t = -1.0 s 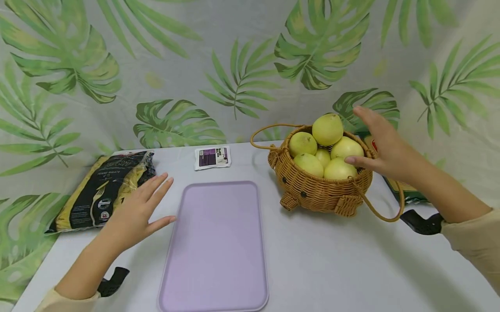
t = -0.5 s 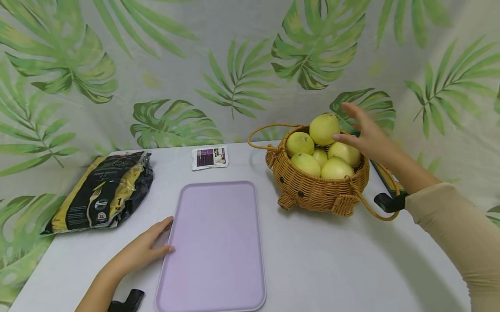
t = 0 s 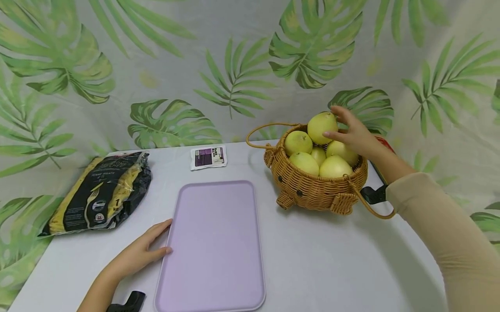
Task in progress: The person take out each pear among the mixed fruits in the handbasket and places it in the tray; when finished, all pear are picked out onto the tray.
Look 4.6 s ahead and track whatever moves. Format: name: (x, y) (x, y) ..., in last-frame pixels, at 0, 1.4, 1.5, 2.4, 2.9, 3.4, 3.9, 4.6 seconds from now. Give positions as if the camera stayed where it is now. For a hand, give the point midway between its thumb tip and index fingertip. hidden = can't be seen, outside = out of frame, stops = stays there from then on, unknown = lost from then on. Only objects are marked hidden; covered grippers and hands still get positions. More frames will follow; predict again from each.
yellow-green pear: (322, 128) (325, 127) (327, 125) (287, 159) (230, 186) (216, 190) (208, 188) (205, 186)
right hand: (330, 119) (328, 119) (330, 118) (290, 153) (232, 180) (217, 183) (212, 182) (216, 179)

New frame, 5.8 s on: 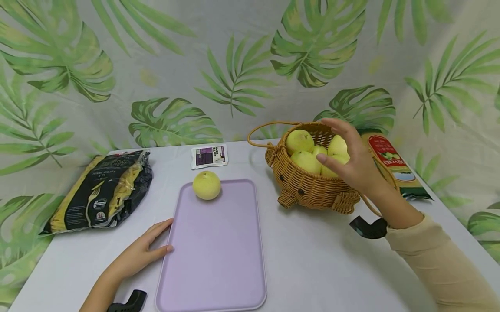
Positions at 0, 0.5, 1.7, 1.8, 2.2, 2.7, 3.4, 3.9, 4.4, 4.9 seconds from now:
yellow-green pear: (300, 142) (300, 142) (300, 142) (300, 142) (299, 142) (299, 142) (304, 141) (314, 137) (322, 135) (267, 170)
right hand: (322, 137) (322, 123) (307, 133) (306, 133) (303, 135) (301, 136) (306, 131) (315, 124) (322, 122) (267, 159)

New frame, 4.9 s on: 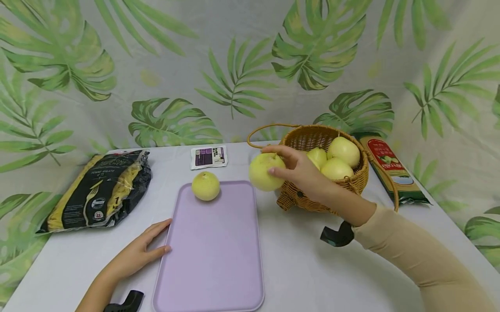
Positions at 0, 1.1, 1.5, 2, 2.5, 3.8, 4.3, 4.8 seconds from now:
yellow-green pear: (267, 172) (238, 190) (234, 187) stops
right hand: (267, 160) (238, 182) (236, 179) (235, 175) (252, 161) (303, 153) (302, 156) (298, 159)

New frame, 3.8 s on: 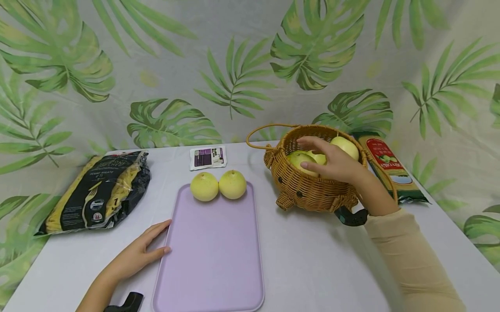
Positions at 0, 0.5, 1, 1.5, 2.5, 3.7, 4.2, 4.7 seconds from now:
yellow-green pear: (302, 163) (302, 163) (300, 163) (302, 162) (278, 169) (210, 210) stops
right hand: (302, 153) (301, 156) (297, 159) (299, 157) (281, 164) (210, 202) (209, 207) (215, 195)

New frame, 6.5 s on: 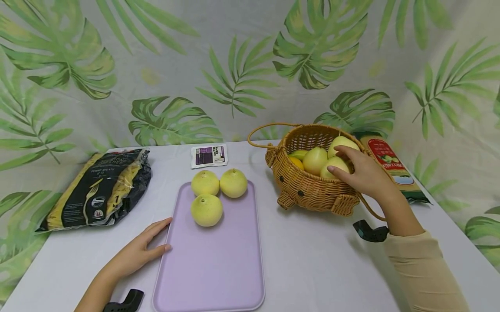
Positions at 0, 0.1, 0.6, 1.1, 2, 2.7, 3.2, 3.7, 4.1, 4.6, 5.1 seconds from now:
yellow-green pear: (334, 169) (334, 169) (334, 170) (334, 170) (331, 167) (311, 161) (253, 196) (244, 208) (244, 208) (235, 209) (235, 209)
right hand: (333, 158) (333, 159) (331, 161) (327, 164) (326, 160) (312, 155) (253, 190) (241, 203) (244, 204) (237, 206) (238, 203)

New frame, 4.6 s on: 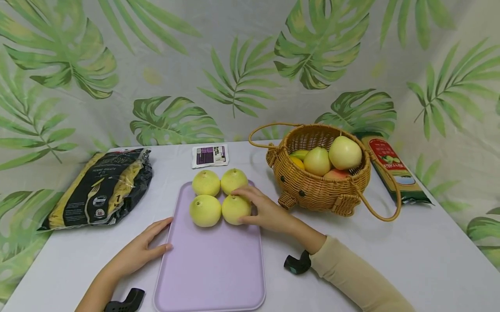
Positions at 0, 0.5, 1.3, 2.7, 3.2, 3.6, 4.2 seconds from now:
right hand: (238, 206) (238, 203) (325, 143) (339, 142) (338, 143) (337, 144) (333, 148)

